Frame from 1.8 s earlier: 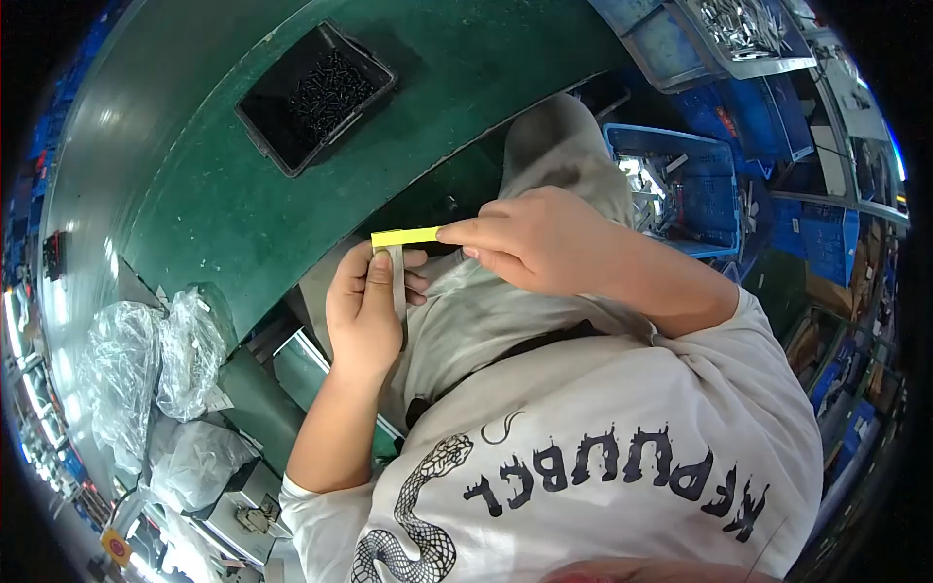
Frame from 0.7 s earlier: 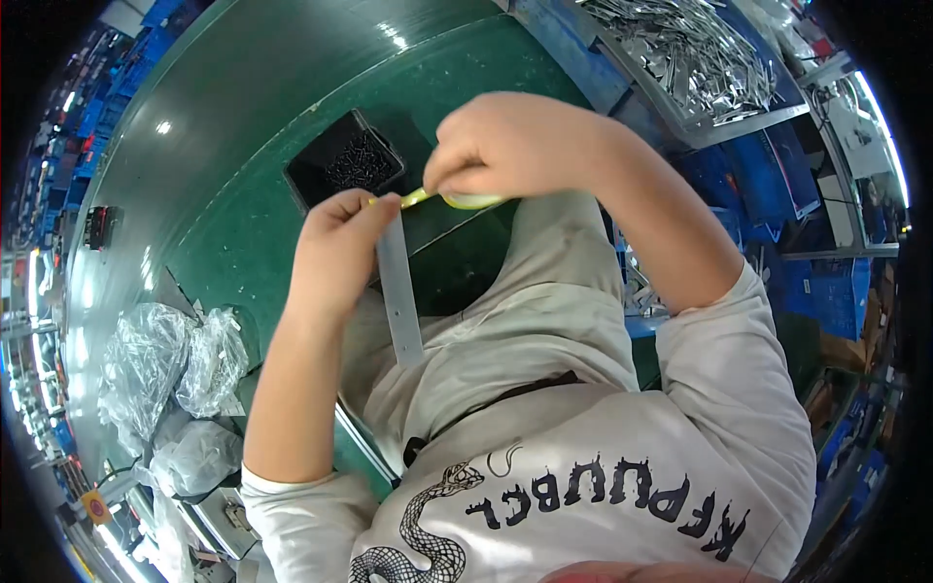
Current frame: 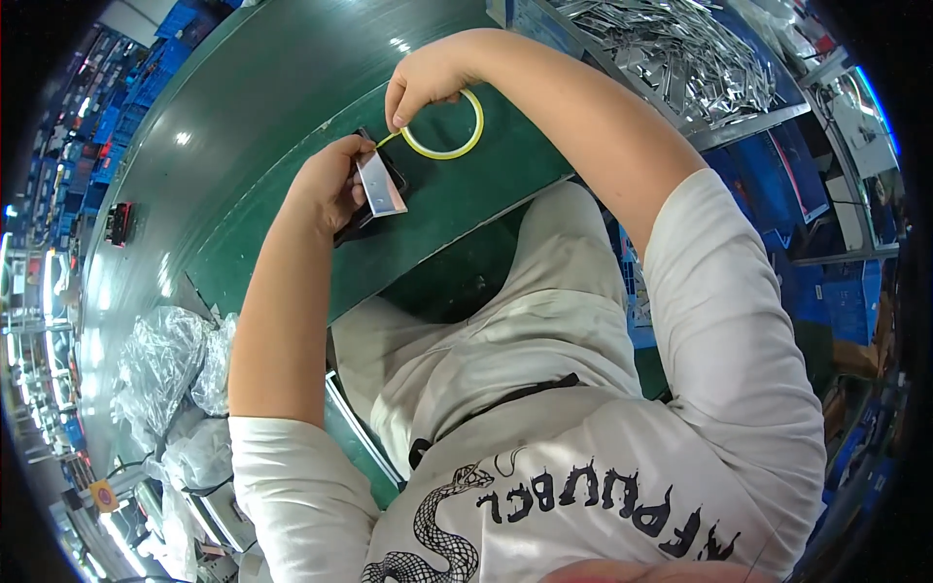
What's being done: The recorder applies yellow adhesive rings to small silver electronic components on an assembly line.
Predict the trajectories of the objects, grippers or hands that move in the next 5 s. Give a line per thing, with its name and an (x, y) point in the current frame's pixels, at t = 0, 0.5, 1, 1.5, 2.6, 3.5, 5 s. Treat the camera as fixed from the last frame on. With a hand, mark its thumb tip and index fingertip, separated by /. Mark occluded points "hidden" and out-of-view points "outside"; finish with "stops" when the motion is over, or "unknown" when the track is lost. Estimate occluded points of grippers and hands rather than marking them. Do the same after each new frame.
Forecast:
yellow tape roll: (442, 122) (434, 124) (457, 138) stops
flat silver metal strip: (380, 182) (376, 220) (375, 332) (515, 330) hidden hidden hidden
flat silver metal strip: hidden hidden hidden hidden hidden (697, 49) (425, 323)
left hand: (365, 142)/(365, 152) (353, 153)/(359, 165) (337, 258)/(352, 280) (537, 338)/(545, 271) (430, 326)/(420, 321) (436, 324)/(441, 303) (431, 318)/(445, 321)
right hand: (397, 126)/(397, 129) (402, 128)/(392, 127) (483, 217)/(472, 201) (521, 347)/(516, 334) (671, 117)/(672, 111) (703, 47)/(709, 48) (466, 177)/(466, 148)

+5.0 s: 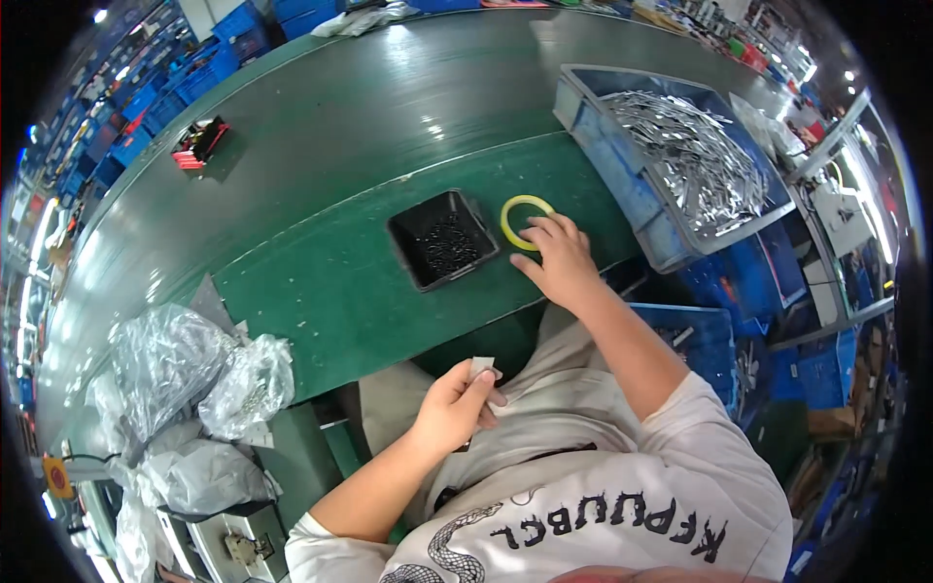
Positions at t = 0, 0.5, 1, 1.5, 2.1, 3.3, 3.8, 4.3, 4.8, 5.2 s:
yellow tape roll: (528, 222) (533, 304) (500, 349) stops
flat silver metal strip: (480, 379) (473, 377) (448, 381) (452, 383) (457, 386) (452, 383) (454, 388) (455, 389) (457, 389) (451, 385)
left hand: (488, 374)/(497, 379) (493, 381)/(492, 377) (490, 391)/(470, 367) (489, 389)/(472, 371) (485, 390)/(473, 375) (481, 386)/(473, 372) (482, 386)/(471, 376) (479, 383)/(471, 370) (478, 385)/(471, 376) (470, 376)/(466, 362)
right hand: (527, 256)/(532, 231) (559, 336)/(554, 323) (516, 392)/(518, 377) stops

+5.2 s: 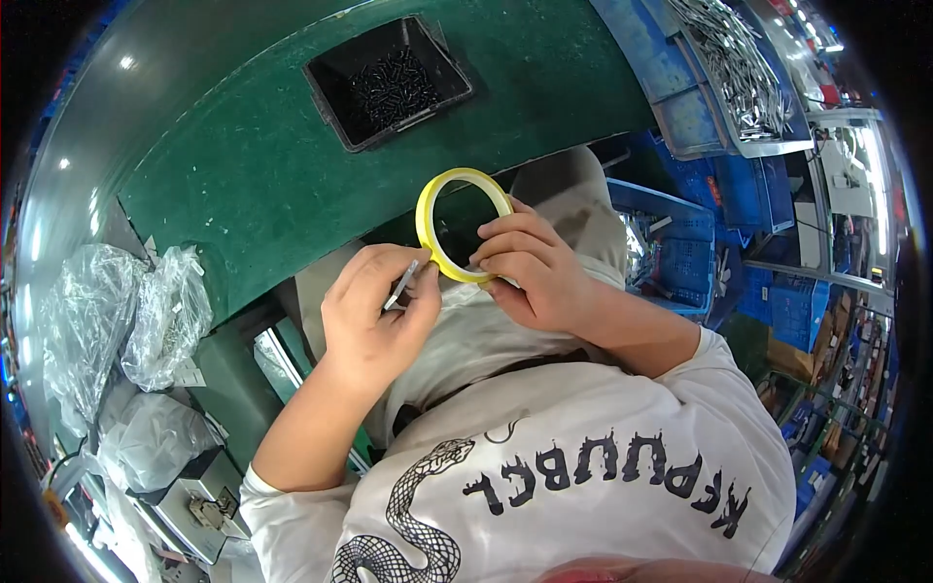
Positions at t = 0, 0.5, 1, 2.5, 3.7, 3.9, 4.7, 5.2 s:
yellow tape roll: (465, 224) (467, 223) (471, 228) (472, 236) (475, 230) (477, 231) (475, 244) (472, 245)
flat silver metal strip: (401, 286) (414, 284) (414, 283) (418, 294) (390, 276) (396, 276) (423, 291) (423, 296)
left hand: (427, 271)/(420, 254) (428, 269)/(421, 260) (428, 272)/(421, 266) (429, 278)/(425, 268) (424, 271)/(418, 262) (425, 270)/(417, 262) (428, 281)/(419, 276) (429, 292)/(421, 282)
right hand: (489, 279)/(487, 268) (489, 278)/(485, 264) (486, 287)/(483, 274) (489, 294)/(484, 281) (489, 291)/(486, 274) (489, 290)/(487, 278) (486, 301)/(494, 292) (488, 304)/(490, 291)

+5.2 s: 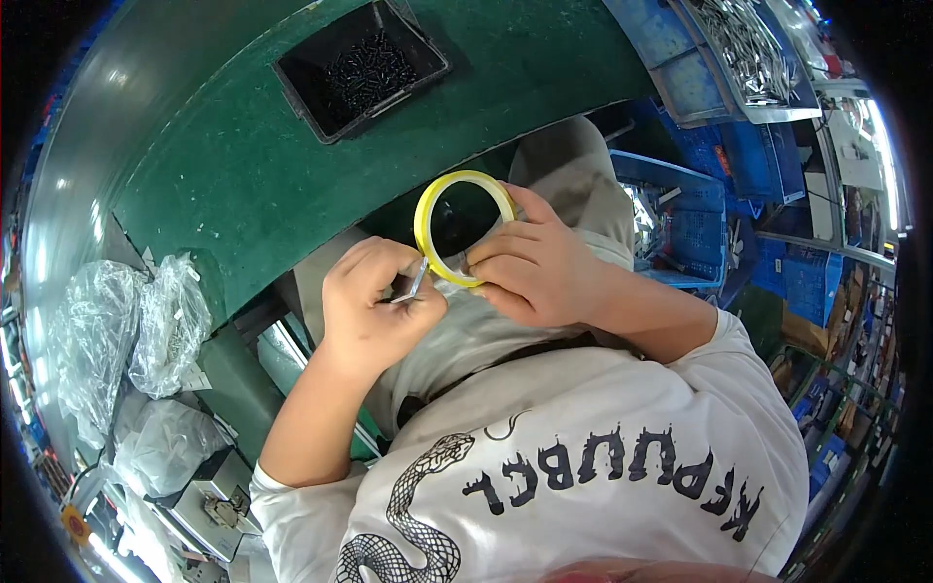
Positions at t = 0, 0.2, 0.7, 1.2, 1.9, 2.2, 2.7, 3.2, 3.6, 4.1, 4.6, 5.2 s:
yellow tape roll: (465, 227) (465, 226) (468, 218) (471, 226) (488, 245) (488, 246) (487, 248) (490, 244) (483, 243) (464, 223) (469, 220) (465, 231)
flat silver metal strip: (415, 284) (423, 291) (433, 289) (422, 277) (430, 254) (433, 257) (435, 258) (436, 259) (422, 257) (404, 244) (415, 268) (421, 255)
left hand: (422, 280)/(412, 271) (428, 291)/(418, 279) (440, 300)/(438, 290) (443, 295)/(437, 297) (429, 251)/(445, 260) (440, 255)/(451, 269) (444, 259)/(448, 263) (451, 265)/(435, 260) (443, 264)/(413, 243) (410, 238)/(405, 235) (409, 237)/(415, 239) (438, 257)/(409, 238)
right hand: (485, 289)/(486, 275) (485, 288)/(482, 272) (485, 275)/(451, 260) (469, 280)/(459, 273) (469, 260)/(474, 261) (468, 261)/(475, 261) (467, 262)/(477, 261) (464, 261)/(472, 252) (461, 266)/(456, 247) (483, 257)/(453, 231) (486, 260)/(456, 231) (482, 265)/(449, 239)

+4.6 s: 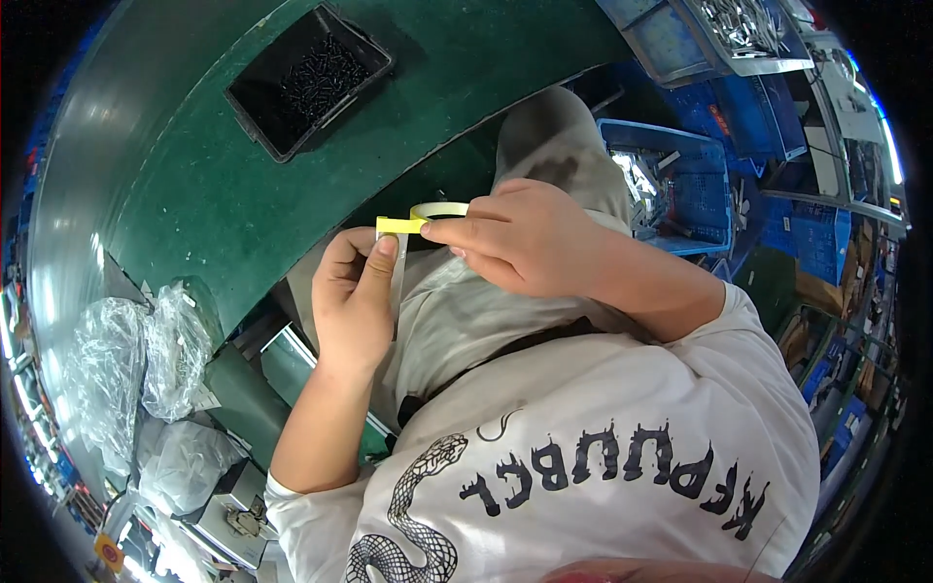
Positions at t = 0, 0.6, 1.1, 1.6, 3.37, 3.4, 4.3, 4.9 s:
yellow tape roll: (442, 214) (439, 227) (441, 219) (445, 216) (412, 11) (411, 12) (403, 13) (410, 18)
flat silver metal strip: (395, 270) (400, 256) (389, 249) (396, 277) (337, 82) (334, 81) (338, 79) (300, 186)
left hand: (385, 239)/(392, 240) (418, 256)/(385, 241) (398, 245)/(388, 241) (395, 247)/(387, 242) (322, 22)/(333, 31) (322, 22)/(334, 31) (315, 24)/(329, 30) (217, 95)/(247, 96)
right hand: (465, 253)/(429, 229) (461, 259)/(421, 238) (466, 259)/(421, 236) (472, 251)/(427, 226) (363, 2)/(341, 20) (363, 3)/(341, 21) (360, 2)/(338, 17) (433, 43)/(400, 32)

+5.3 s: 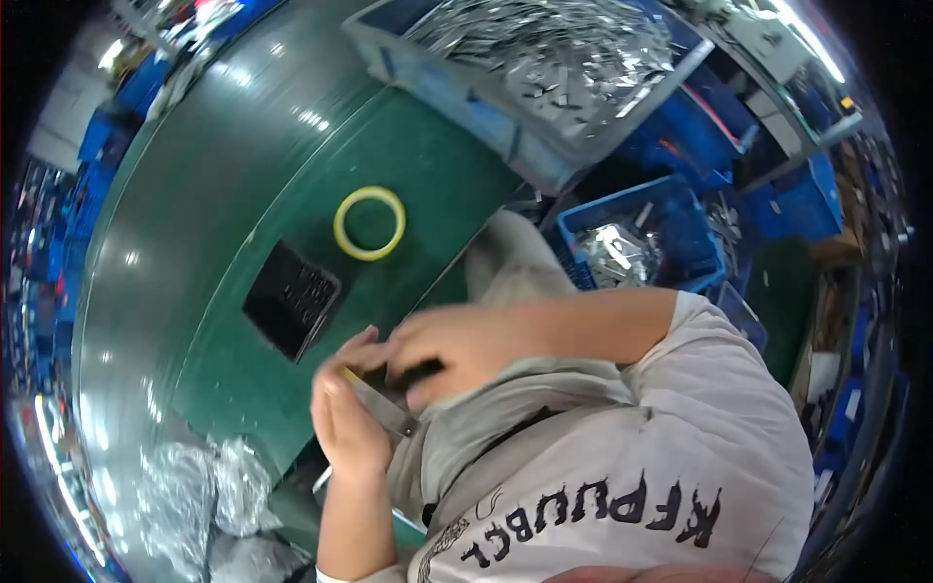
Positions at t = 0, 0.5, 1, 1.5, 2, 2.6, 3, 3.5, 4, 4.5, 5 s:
yellow tape roll: (369, 223) (369, 223) (369, 223) (369, 223) (369, 223) (369, 223) (394, 240) (386, 312) (373, 360) (368, 385) (371, 398)
flat silver metal strip: hidden hidden hidden hidden (401, 174) (369, 408) (365, 402) (372, 406) (369, 408) (362, 415) (384, 436)
left hand: (325, 376)/(368, 353) (401, 408)/(392, 398) (405, 398)/(393, 391) (404, 394)/(396, 392) (407, 402)/(397, 384) (351, 401)/(367, 379) (378, 397)/(385, 391) (386, 401)/(392, 397) (381, 402)/(387, 397) (392, 413)/(383, 405) (402, 422)/(388, 409)
right hand: (423, 397)/(406, 381) (627, 268)/(623, 256) (604, 78)/(619, 74) (617, 84)/(622, 80) (505, 225)/(524, 226) (396, 291)/(378, 268) (428, 262)/(420, 253) (429, 330)/(413, 317) (424, 330)/(379, 329) (400, 359)/(367, 344) (383, 389)/(373, 367)

